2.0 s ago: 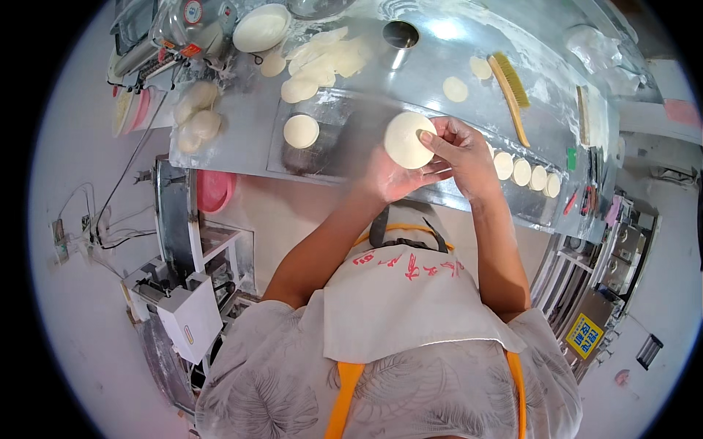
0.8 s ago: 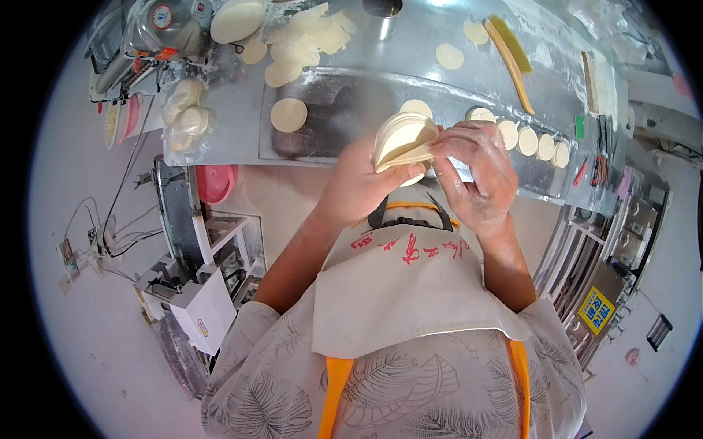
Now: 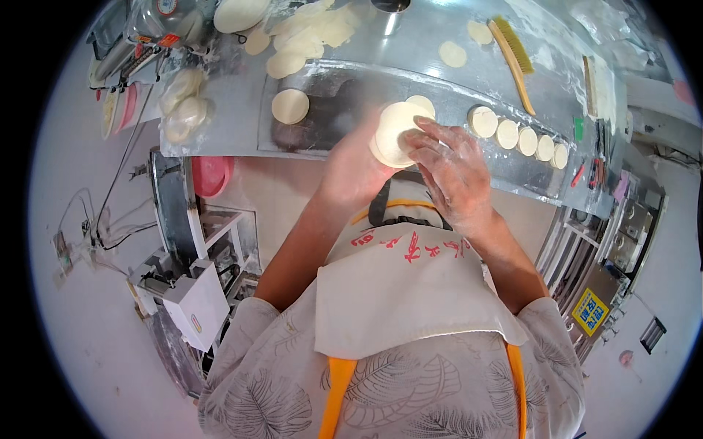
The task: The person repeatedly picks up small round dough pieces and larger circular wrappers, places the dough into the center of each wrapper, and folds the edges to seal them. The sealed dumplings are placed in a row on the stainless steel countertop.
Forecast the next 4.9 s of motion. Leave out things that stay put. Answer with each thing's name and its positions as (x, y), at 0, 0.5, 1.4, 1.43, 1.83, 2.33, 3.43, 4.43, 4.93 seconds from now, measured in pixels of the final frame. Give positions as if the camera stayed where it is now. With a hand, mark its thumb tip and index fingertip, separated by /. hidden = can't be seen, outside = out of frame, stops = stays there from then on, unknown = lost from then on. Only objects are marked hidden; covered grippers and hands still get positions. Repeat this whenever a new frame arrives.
stack of round dough wrappers: (398, 134) (390, 128) (375, 121) (375, 122) (356, 130) (362, 145) (387, 131) (372, 146) (394, 132)
left hand: (390, 120)/(410, 111) (365, 110)/(391, 101) (386, 123)/(386, 102) (387, 123)/(387, 102) (353, 117)/(365, 115) (363, 137)/(368, 135) (400, 154)/(402, 119) (368, 135)/(383, 130) (391, 122)/(404, 119)
right hand: (417, 167)/(414, 147) (418, 145)/(435, 88) (405, 129)/(415, 111) (406, 130)/(417, 113) (469, 116)/(470, 110) (433, 104)/(431, 104) (412, 135)/(412, 123) (489, 94)/(486, 93) (458, 99)/(457, 97)

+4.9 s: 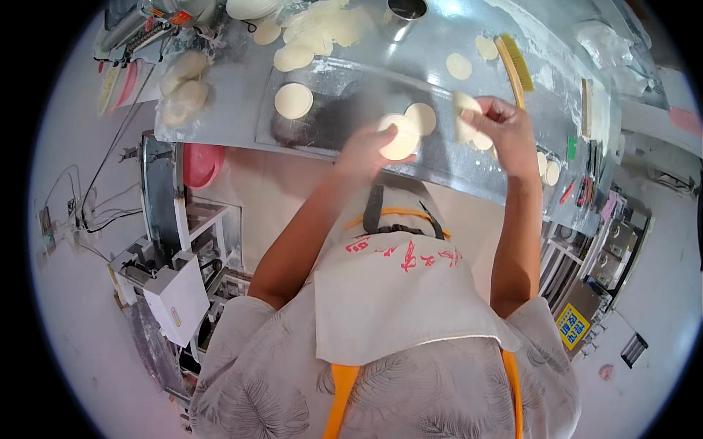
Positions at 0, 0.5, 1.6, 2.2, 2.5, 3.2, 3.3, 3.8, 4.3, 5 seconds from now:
stack of round dough wrappers: (399, 136) (405, 129) (397, 133) (396, 134) (382, 135) (376, 139) (373, 138) (366, 137) (379, 116) (377, 123)
left hand: (398, 125)/(410, 124) (402, 122)/(412, 118) (396, 149)/(406, 126) (400, 150)/(409, 128) (376, 132)/(391, 129) (371, 148)/(379, 129) (369, 150)/(378, 131) (359, 140)/(375, 126) unknown
right hand: (466, 111)/(465, 108) (458, 123)/(455, 119) (414, 128)/(416, 107) (419, 147)/(420, 130) (473, 94)/(473, 94) (467, 99)/(473, 104) (463, 102)/(468, 105) (426, 115)/(428, 116) (384, 147)/(384, 129) (383, 153)/(382, 141)

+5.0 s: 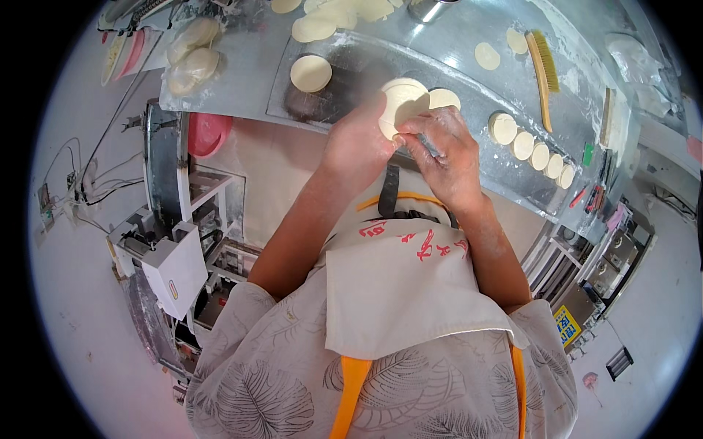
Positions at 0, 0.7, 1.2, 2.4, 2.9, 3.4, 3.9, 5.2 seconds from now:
stack of round dough wrappers: (403, 108) (402, 109) (398, 108) (397, 121) (397, 125) (368, 103) (371, 75) (434, 93)
left hand: (389, 99)/(409, 96) (377, 98)/(415, 99) (375, 95)/(410, 94) (398, 122)/(414, 110) (399, 127)/(414, 113) (370, 90)/(387, 91) (366, 61)/(358, 64) (407, 67)/(425, 76)
right hand: (407, 140)/(408, 128) (392, 140)/(406, 128) (408, 133)/(416, 125) (423, 121)/(429, 110) (422, 125)/(420, 110) (476, 84)/(478, 76) (476, 78)/(478, 73) (457, 81)/(456, 80)

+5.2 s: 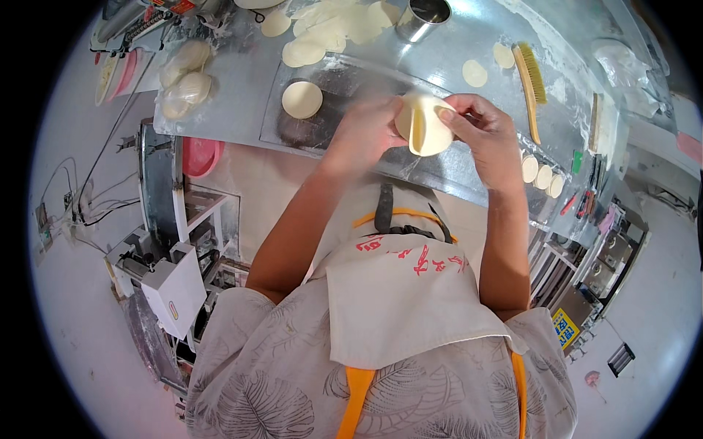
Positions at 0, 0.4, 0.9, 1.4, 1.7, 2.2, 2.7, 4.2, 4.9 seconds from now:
stack of round dough wrappers: (423, 124) (422, 152) (427, 126) stops
stack of round dough wrappers: (491, 145) (491, 145) (491, 145) (491, 145) (483, 144) (430, 180) (444, 172) (369, 97) (369, 127)
left hand: (396, 96)/(413, 102) (419, 149)/(419, 149) (419, 130)/(408, 135) (406, 126)/(398, 126) (404, 155)/(398, 156) (425, 187)/(424, 183) (444, 176)/(437, 168) (346, 85)/(363, 80) (354, 121)/(360, 119)
right hand: (444, 110)/(443, 108) (434, 140)/(432, 140) (436, 122)/(442, 117) (467, 127)/(471, 119) (485, 143)/(488, 129) (441, 177)/(442, 163) (458, 167)/(445, 155) (395, 79)/(399, 79) (495, 109)/(498, 107)

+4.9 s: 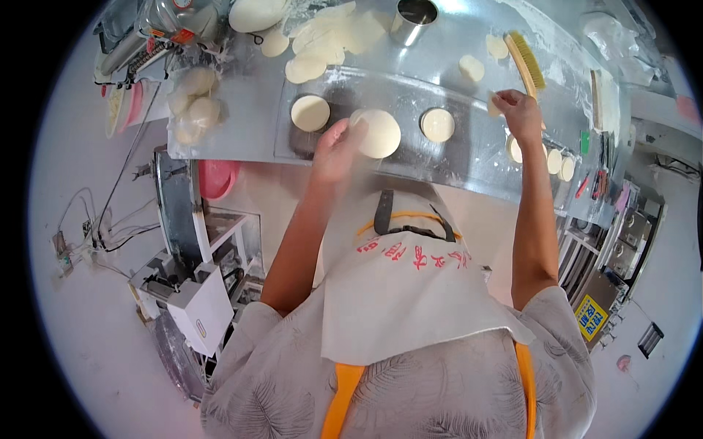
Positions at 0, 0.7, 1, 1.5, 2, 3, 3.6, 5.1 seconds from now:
stack of round dough wrappers: (376, 133) (374, 149) (406, 137) (390, 173) (395, 188) (437, 136) (436, 131) (430, 44)
wooden brush with yellow bristles: (525, 70) (525, 70) (525, 70) (524, 72) (463, 142) (508, 70) stops
left hand: (361, 129)/(366, 127) (368, 139)/(373, 137) (392, 121)/(403, 119) (399, 163)/(396, 158) (403, 181)/(399, 173) (452, 135)/(443, 121) (439, 127)/(438, 115) (412, 41)/(420, 49)
right hand: (494, 99)/(496, 98) (483, 107)/(481, 108) (426, 127)/(428, 126) (526, 96)/(535, 94) (493, 154)/(487, 147) (496, 112)/(492, 106) (473, 134)/(478, 129) (444, 64)/(450, 44)

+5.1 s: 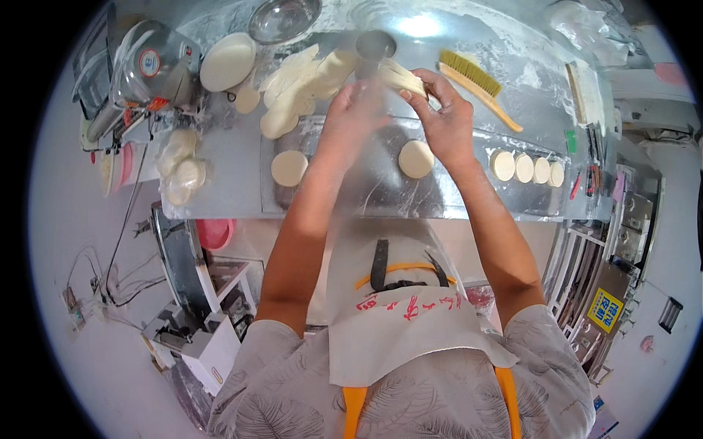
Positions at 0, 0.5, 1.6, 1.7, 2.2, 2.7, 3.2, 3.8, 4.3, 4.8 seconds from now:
stack of round dough wrappers: (393, 79) (426, 82) (422, 100) (423, 89) (414, 87) (411, 97) (437, 108) (397, 106) (386, 116) (395, 128)
wooden brush with yellow bristles: (479, 87) (473, 84) (468, 93) (478, 76) (468, 73) (486, 77) stops
left hand: (370, 84)/(382, 88) (424, 93)/(422, 76) (420, 96)/(420, 82) (419, 97)/(419, 83) (412, 96)/(410, 87) (409, 110)/(404, 88) (444, 126)/(431, 91) (411, 134)/(387, 90) (398, 137)/(382, 100) (383, 136)/(385, 114)
right hand: (405, 103)/(409, 79) (494, 107)/(500, 94) (512, 102)/(502, 98) (512, 98)/(502, 95) (504, 100)/(492, 103) (501, 106)/(503, 93) (428, 114)/(450, 102) (427, 105)/(423, 104) (406, 121)/(408, 116) (423, 124)/(420, 120)

